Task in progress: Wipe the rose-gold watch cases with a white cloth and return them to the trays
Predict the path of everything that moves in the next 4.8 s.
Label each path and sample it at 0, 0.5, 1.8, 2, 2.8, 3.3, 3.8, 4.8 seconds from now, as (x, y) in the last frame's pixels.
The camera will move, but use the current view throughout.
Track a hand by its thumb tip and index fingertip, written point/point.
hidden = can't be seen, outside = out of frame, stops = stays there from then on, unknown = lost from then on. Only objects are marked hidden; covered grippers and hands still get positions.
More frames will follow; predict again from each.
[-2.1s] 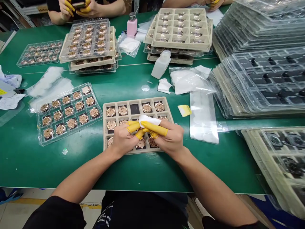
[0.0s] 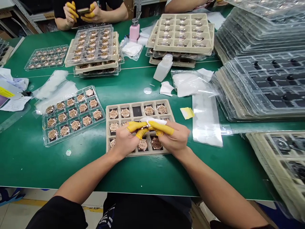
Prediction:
white wiping cloth: (153, 121) (156, 120) (154, 127) (153, 131) (184, 106) (185, 113) (178, 107) (163, 57)
rose-gold watch case: (146, 127) (147, 127) (144, 125) (146, 127) (136, 114) stops
rose-gold watch case: (125, 113) (125, 113) (125, 113) (125, 113) (125, 112) (125, 112) (134, 119) (132, 124)
left hand: (146, 129)/(146, 126) (149, 131)/(149, 125) (153, 132)/(151, 125) (155, 138)/(154, 129) (138, 114)/(138, 109) (130, 105)/(127, 102) (138, 119)/(134, 114) (139, 126)/(135, 122)
right hand: (159, 128)/(149, 124) (156, 129)/(151, 122) (154, 124)/(154, 117) (151, 127)/(149, 123) (199, 104)/(197, 102) (193, 105)/(192, 100) (186, 100)/(186, 94) (159, 77)/(160, 63)

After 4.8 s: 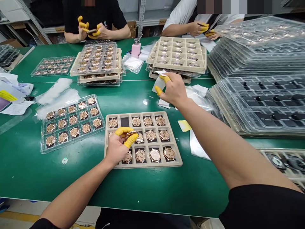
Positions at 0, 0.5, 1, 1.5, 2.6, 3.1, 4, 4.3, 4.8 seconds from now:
white wiping cloth: (162, 73) (154, 130) (150, 136) (144, 139) (147, 134) (151, 133) (168, 129) (161, 129) (167, 129)
rose-gold watch case: (131, 134) (134, 137) (140, 140) (136, 146) (138, 141) (141, 138) (138, 141) (139, 140) (125, 122)
left hand: (137, 137)/(134, 132) (140, 140)/(138, 134) (141, 143)/(142, 138) (139, 144)/(143, 142) (143, 143)/(141, 138) (142, 143)/(141, 137) (144, 144)/(140, 138) (142, 142)/(137, 135) (124, 118)/(127, 113)
right hand: (158, 90)/(159, 77) (157, 122)/(156, 119) (150, 140)/(141, 137) (150, 146)/(139, 142) (148, 142)/(141, 137) (153, 140)/(143, 134) (170, 125)/(167, 124) (166, 126)/(163, 122) (174, 126)/(172, 120)

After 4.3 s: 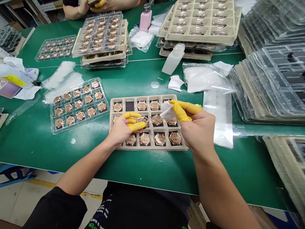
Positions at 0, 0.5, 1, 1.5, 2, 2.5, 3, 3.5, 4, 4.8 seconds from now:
white wiping cloth: (168, 111) (175, 111) (172, 113) (172, 115) (154, 120) (156, 120) (157, 117) (161, 117) (159, 120) (159, 120)
rose-gold watch case: (142, 122) (129, 105) stops
rose-gold watch case: (118, 107) (118, 107) (118, 106) (118, 106) (142, 122) (145, 124) (146, 122) (146, 118) (146, 124) (149, 126)
left hand: (145, 125)/(141, 118) (128, 102)/(131, 96) (127, 104)/(122, 101) (111, 108)/(112, 103) (152, 129)/(151, 121) (146, 127)/(149, 121) (151, 126)/(148, 121) (149, 125)/(148, 118) (148, 128)/(148, 122) (149, 130)/(150, 125)
right hand: (173, 107)/(170, 104) (183, 107)/(182, 100) (182, 110)/(180, 104) (178, 112)/(177, 105) (151, 124)/(149, 118) (158, 126)/(149, 120) (154, 126)/(149, 119) (162, 120)/(158, 114) (159, 125)/(149, 119) (165, 125)/(153, 122)

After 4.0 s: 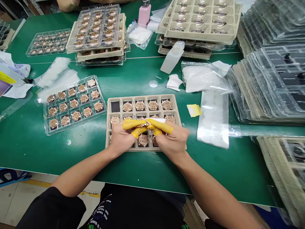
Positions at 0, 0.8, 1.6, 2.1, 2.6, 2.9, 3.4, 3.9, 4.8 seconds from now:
white wiping cloth: (157, 121) (158, 121) (154, 120) (153, 125) (155, 119) (176, 102) (197, 108) (198, 107) (160, 117)
rose-gold watch case: (145, 125) (147, 127) (146, 126) (143, 118) (141, 118) (118, 103) (114, 107) stops
rose-gold watch case: (171, 121) (171, 121) (171, 121) (171, 121) (171, 121) (171, 121) (171, 121) (164, 122) (152, 124)
left hand: (147, 129)/(147, 123) (147, 131)/(148, 126) (145, 130)/(146, 125) (145, 125)/(139, 119) (144, 122)/(138, 117) (116, 105)/(114, 100) (110, 107)/(111, 103) (175, 117)/(174, 118) (151, 125)/(156, 119)
right hand: (158, 126)/(148, 120) (164, 126)/(152, 123) (157, 128)/(145, 125) (157, 122)/(151, 119) (160, 116)/(158, 114) (179, 109)/(177, 106) (201, 103)/(208, 94) (202, 99)/(206, 93) (167, 124)/(156, 121)

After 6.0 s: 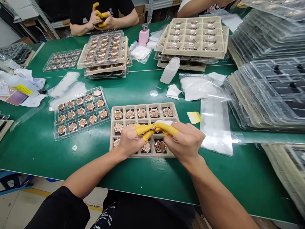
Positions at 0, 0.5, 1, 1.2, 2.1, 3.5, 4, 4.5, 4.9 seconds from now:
white wiping cloth: (164, 123) (163, 120) (158, 127) (154, 132) (156, 124) (167, 122) (156, 134) (155, 124) (160, 124)
rose-gold watch case: (155, 128) (151, 124) (150, 127) (147, 133) (151, 132) (151, 126) (150, 132) (147, 130) (150, 127)
left hand: (152, 132)/(155, 128) (153, 129)/(149, 122) (153, 132)/(153, 127) (151, 133)/(155, 130) (153, 133)/(155, 130) (157, 130)/(153, 126) (164, 141)/(159, 133) (152, 133)/(153, 128) (155, 131)/(150, 125)
right hand: (169, 130)/(161, 131) (166, 125)/(163, 120) (160, 130)/(154, 126) (162, 134)/(151, 130) (159, 131)/(152, 127) (172, 117)/(172, 114) (155, 129)/(154, 130) (157, 132)/(149, 126) (158, 131)/(152, 129)

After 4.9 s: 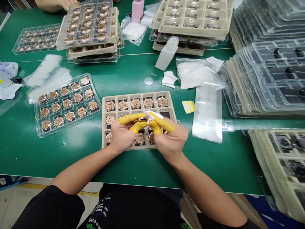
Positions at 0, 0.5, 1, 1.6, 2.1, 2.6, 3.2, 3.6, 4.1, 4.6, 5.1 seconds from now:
white wiping cloth: (154, 115) (200, 102) (207, 99) (155, 114) (143, 120) (152, 114) (148, 122) (145, 124) (151, 118) (146, 115) (140, 116)
rose-gold watch case: (144, 119) (163, 102) (166, 115) stops
rose-gold watch case: hidden (153, 118) (153, 117) (140, 121) (135, 127) (139, 118) (137, 117) (140, 129) (141, 122) (139, 121) (134, 122)
left hand: (149, 124)/(144, 117) (156, 113)/(166, 106) (157, 109)/(156, 113) (142, 124)/(143, 121) (142, 130)/(143, 126) (143, 123)/(139, 118) (141, 121)/(135, 116) (143, 131)/(144, 126) (144, 127)/(142, 120) (137, 126)/(138, 121) (135, 124)/(135, 119)
right hand: (152, 123)/(145, 121) (209, 96)/(209, 93) (210, 96)/(217, 88) (156, 119)/(154, 112) (153, 128)/(140, 124) (148, 120)/(146, 116) (151, 119)/(152, 109) (150, 128)/(139, 125) (150, 121)/(145, 117) (152, 123)/(140, 119) (144, 122)/(135, 118)

